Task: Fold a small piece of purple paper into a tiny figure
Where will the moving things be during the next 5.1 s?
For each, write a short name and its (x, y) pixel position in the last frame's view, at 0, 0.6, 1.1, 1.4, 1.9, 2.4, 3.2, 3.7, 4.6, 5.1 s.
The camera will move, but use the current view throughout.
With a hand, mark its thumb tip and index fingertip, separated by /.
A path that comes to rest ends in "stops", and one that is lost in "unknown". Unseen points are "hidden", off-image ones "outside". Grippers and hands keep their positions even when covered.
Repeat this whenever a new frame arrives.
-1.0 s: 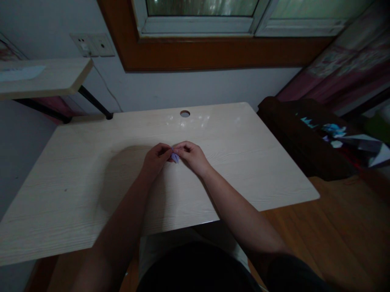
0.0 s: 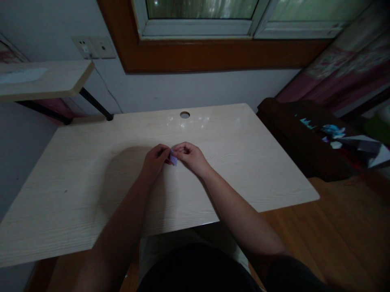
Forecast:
small folded purple paper: (173, 158) (172, 155) (171, 154) (172, 151) (174, 151) stops
right hand: (173, 154)/(174, 151) (172, 154)/(174, 153) (174, 152)/(175, 152) (172, 153)/(171, 155) (174, 150)/(172, 154) (176, 149)/(175, 152) (177, 149)/(175, 152) (179, 146)/(178, 149) stops

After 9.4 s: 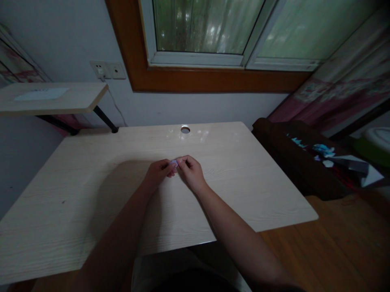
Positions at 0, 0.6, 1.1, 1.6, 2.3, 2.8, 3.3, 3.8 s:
small folded purple paper: (175, 163) (176, 163) (189, 153) (176, 162) (173, 158) (169, 164) (174, 162) (174, 162)
left hand: (176, 165)/(176, 169) (175, 163)/(176, 169) (165, 158)/(167, 163) (175, 164)/(175, 167) (167, 157)/(168, 160) (166, 157)/(167, 161) (171, 160)/(170, 157) (173, 162)/(170, 158)
right hand: (179, 160)/(178, 163) (180, 160)/(179, 163) (194, 152)/(193, 156) (180, 160)/(179, 162) (180, 159)/(179, 162) (175, 164)/(173, 166) (178, 161)/(176, 162) (178, 162)/(178, 158)

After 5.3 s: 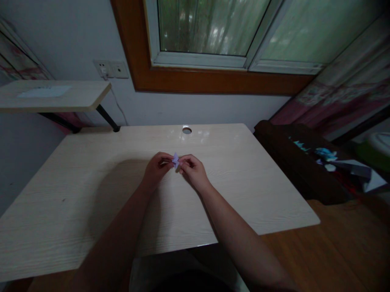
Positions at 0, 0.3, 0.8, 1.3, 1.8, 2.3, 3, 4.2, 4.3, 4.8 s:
left hand: (175, 165)/(172, 160) (175, 165)/(172, 160) (174, 163)/(173, 159) (175, 163)/(173, 160) (173, 161)/(172, 160) (174, 162)/(173, 161) (174, 163)/(173, 164) (177, 166)/(176, 170) stops

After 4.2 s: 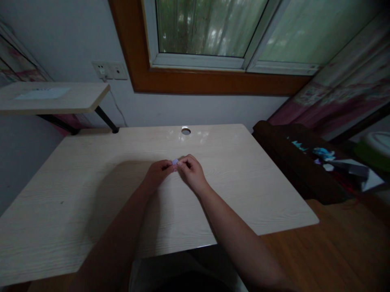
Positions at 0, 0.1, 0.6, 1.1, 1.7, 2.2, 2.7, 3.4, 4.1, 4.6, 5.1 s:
left hand: (176, 167)/(175, 171) (176, 166)/(175, 171) (177, 167)/(175, 172) (176, 168)/(174, 171) (177, 171)/(175, 175) (176, 171)/(174, 174) (177, 170)/(175, 174) (173, 163)/(173, 169) (176, 168)/(176, 163) stops

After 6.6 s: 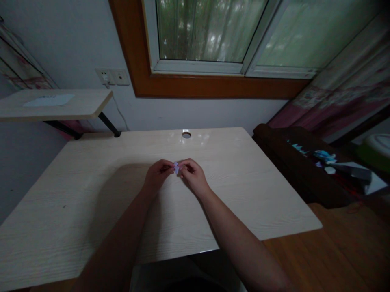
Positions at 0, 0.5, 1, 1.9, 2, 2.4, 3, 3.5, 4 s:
left hand: (175, 170)/(174, 167) (174, 169)/(172, 165) (175, 168)/(172, 162) (175, 168)/(174, 166) (174, 167)/(173, 166) (173, 168)/(170, 162) (174, 168)/(171, 161) (170, 166)/(170, 159) (169, 165)/(168, 158)

